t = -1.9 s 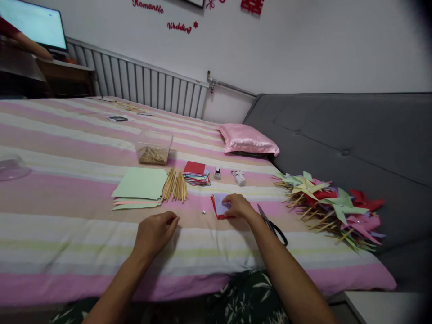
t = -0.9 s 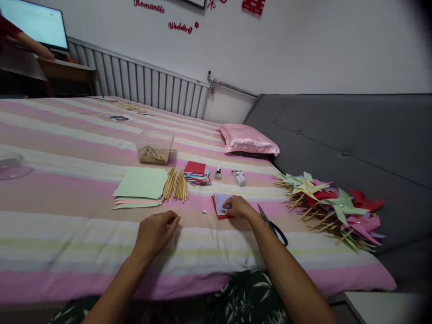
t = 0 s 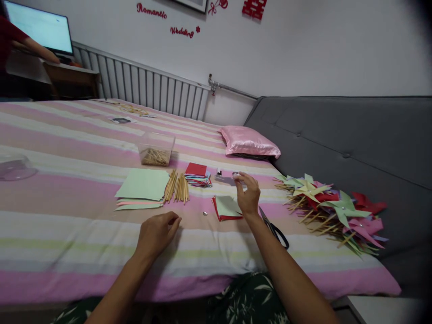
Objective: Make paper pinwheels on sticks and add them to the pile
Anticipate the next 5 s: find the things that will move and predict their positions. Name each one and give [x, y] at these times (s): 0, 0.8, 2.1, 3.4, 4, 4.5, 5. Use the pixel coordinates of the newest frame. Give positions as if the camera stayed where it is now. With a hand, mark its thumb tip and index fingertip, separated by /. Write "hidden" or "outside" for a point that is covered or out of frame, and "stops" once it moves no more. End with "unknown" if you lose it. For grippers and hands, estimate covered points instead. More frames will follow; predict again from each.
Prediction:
purple paper square (pinwheel): [228, 178] [176, 221] [180, 228] [181, 223] [183, 225] [183, 232] [183, 233]
left hand: [179, 218]/[178, 222] [175, 213]/[176, 209] [182, 219]/[183, 218] [183, 220]/[179, 210] [176, 214]/[178, 219] [181, 225]/[184, 229] [183, 227]/[185, 230]
right hand: [238, 182]/[234, 178] [199, 217]/[188, 220] [184, 226]/[186, 227] [189, 217]/[192, 190] [189, 219]/[191, 195] [187, 224]/[184, 218] [187, 222]/[187, 224]

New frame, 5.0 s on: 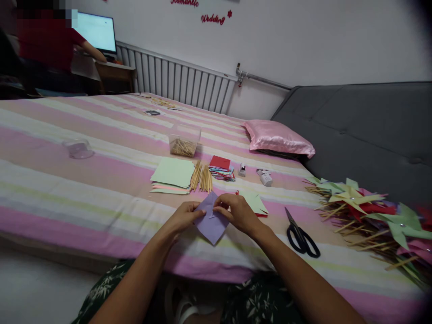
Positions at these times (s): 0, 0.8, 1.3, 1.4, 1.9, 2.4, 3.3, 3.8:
purple paper square (pinwheel): [211, 218] [211, 218] [212, 217] [212, 218] [211, 216] [198, 201] [202, 203] [204, 203]
left hand: [212, 212]/[213, 215] [213, 211]/[215, 213] [215, 217]/[215, 215] [215, 217]/[215, 215] [212, 214]/[210, 210] [198, 200]/[197, 198] [206, 203]/[202, 198] [209, 204]/[205, 198]
right hand: [215, 208]/[214, 210] [215, 209]/[218, 211] [217, 210]/[219, 212] [217, 211]/[218, 212] [217, 207]/[214, 201] [220, 216]/[209, 204] [210, 203]/[212, 208] [211, 202]/[215, 206]

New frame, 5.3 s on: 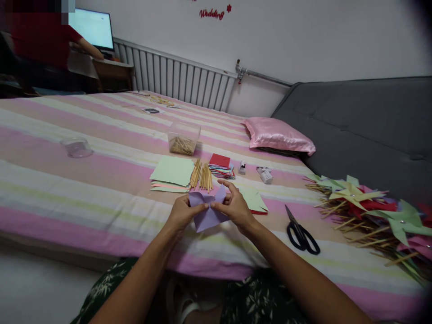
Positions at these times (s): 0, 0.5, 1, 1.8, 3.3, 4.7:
purple paper square (pinwheel): [208, 208] [208, 209] [194, 200] [199, 197] [205, 198] [209, 207]
left hand: [211, 205]/[208, 200] [210, 206]/[207, 199] [197, 195]/[194, 192] [202, 197]/[199, 193] [209, 199]/[204, 193] [207, 198]/[208, 198]
right hand: [211, 204]/[217, 182] [219, 192]/[224, 181] [212, 213]/[204, 202] [206, 202]/[205, 205] [209, 199]/[215, 205] [213, 205]/[219, 190]

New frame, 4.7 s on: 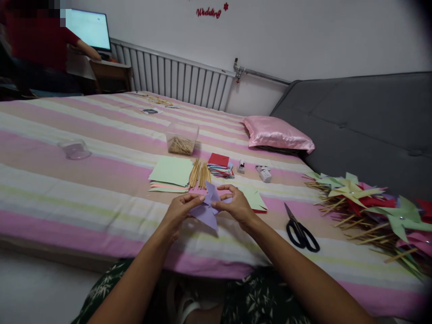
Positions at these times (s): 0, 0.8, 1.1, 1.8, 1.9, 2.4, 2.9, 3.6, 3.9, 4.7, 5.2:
purple paper square (pinwheel): [207, 207] [207, 213] [205, 208] [196, 201] [195, 200] [194, 198] [197, 194] [200, 195] [202, 196] stops
left hand: [205, 198]/[206, 198] [210, 213]/[206, 206] [208, 208]/[203, 200] [200, 200]/[191, 194] [198, 198]/[189, 194] [195, 198]/[190, 193] [201, 199]/[195, 196] [204, 199]/[198, 193] [204, 198]/[195, 194] [208, 200]/[203, 194] [207, 199]/[199, 196]
right hand: [211, 204]/[218, 190] [210, 213]/[212, 193] [211, 209]/[215, 191] [217, 194]/[219, 186] [213, 199]/[212, 193] [199, 216]/[191, 207] [198, 207]/[195, 208] [205, 199]/[204, 205] stops

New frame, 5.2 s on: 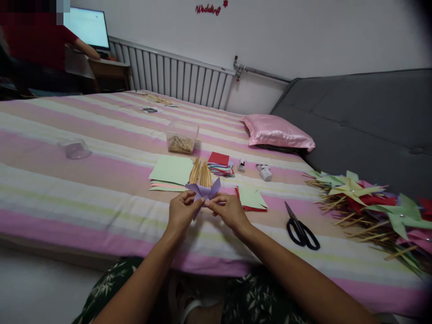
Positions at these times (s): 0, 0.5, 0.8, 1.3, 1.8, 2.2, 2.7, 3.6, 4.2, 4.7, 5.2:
purple paper square (pinwheel): [205, 195] [193, 192] [200, 195] [202, 195] [202, 195] [200, 195] [199, 195] [198, 195] [199, 195] [204, 194] [204, 194]
small silver pin cap: hidden [227, 201] [226, 201] [225, 199] [225, 199] hidden hidden hidden [221, 194] hidden hidden
left hand: [207, 198]/[200, 194] [195, 194]/[189, 191] [201, 197]/[194, 193] [202, 198]/[195, 195] [202, 197]/[196, 194] [201, 197]/[194, 194] [200, 196]/[192, 194] [199, 196]/[192, 194] [201, 197]/[194, 194] [207, 199]/[197, 195] [207, 199]/[200, 193]
right hand: [206, 200]/[206, 206] [233, 202]/[227, 197] [230, 205]/[225, 204] [230, 198]/[224, 199] [231, 196]/[224, 197] [226, 200]/[218, 202] [226, 202]/[219, 200] [228, 204]/[223, 204] [223, 194]/[220, 195] [209, 202]/[205, 203] [207, 200]/[206, 201]

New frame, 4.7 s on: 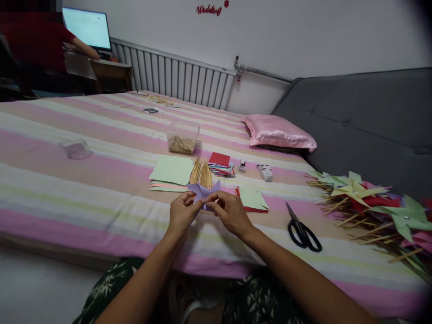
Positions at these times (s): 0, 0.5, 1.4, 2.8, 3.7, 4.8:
purple paper square (pinwheel): [204, 194] [204, 194] [206, 196] [210, 205] stops
left hand: [207, 200]/[197, 195] [207, 200]/[200, 194] [208, 200]/[205, 194] [211, 205]/[209, 197] [211, 206]/[210, 199] [212, 208]/[211, 202]
right hand: [209, 203]/[205, 204] [208, 201]/[206, 202] [210, 199]/[211, 200] [212, 205]/[212, 206] [211, 204]/[216, 211] [211, 206]/[214, 211]

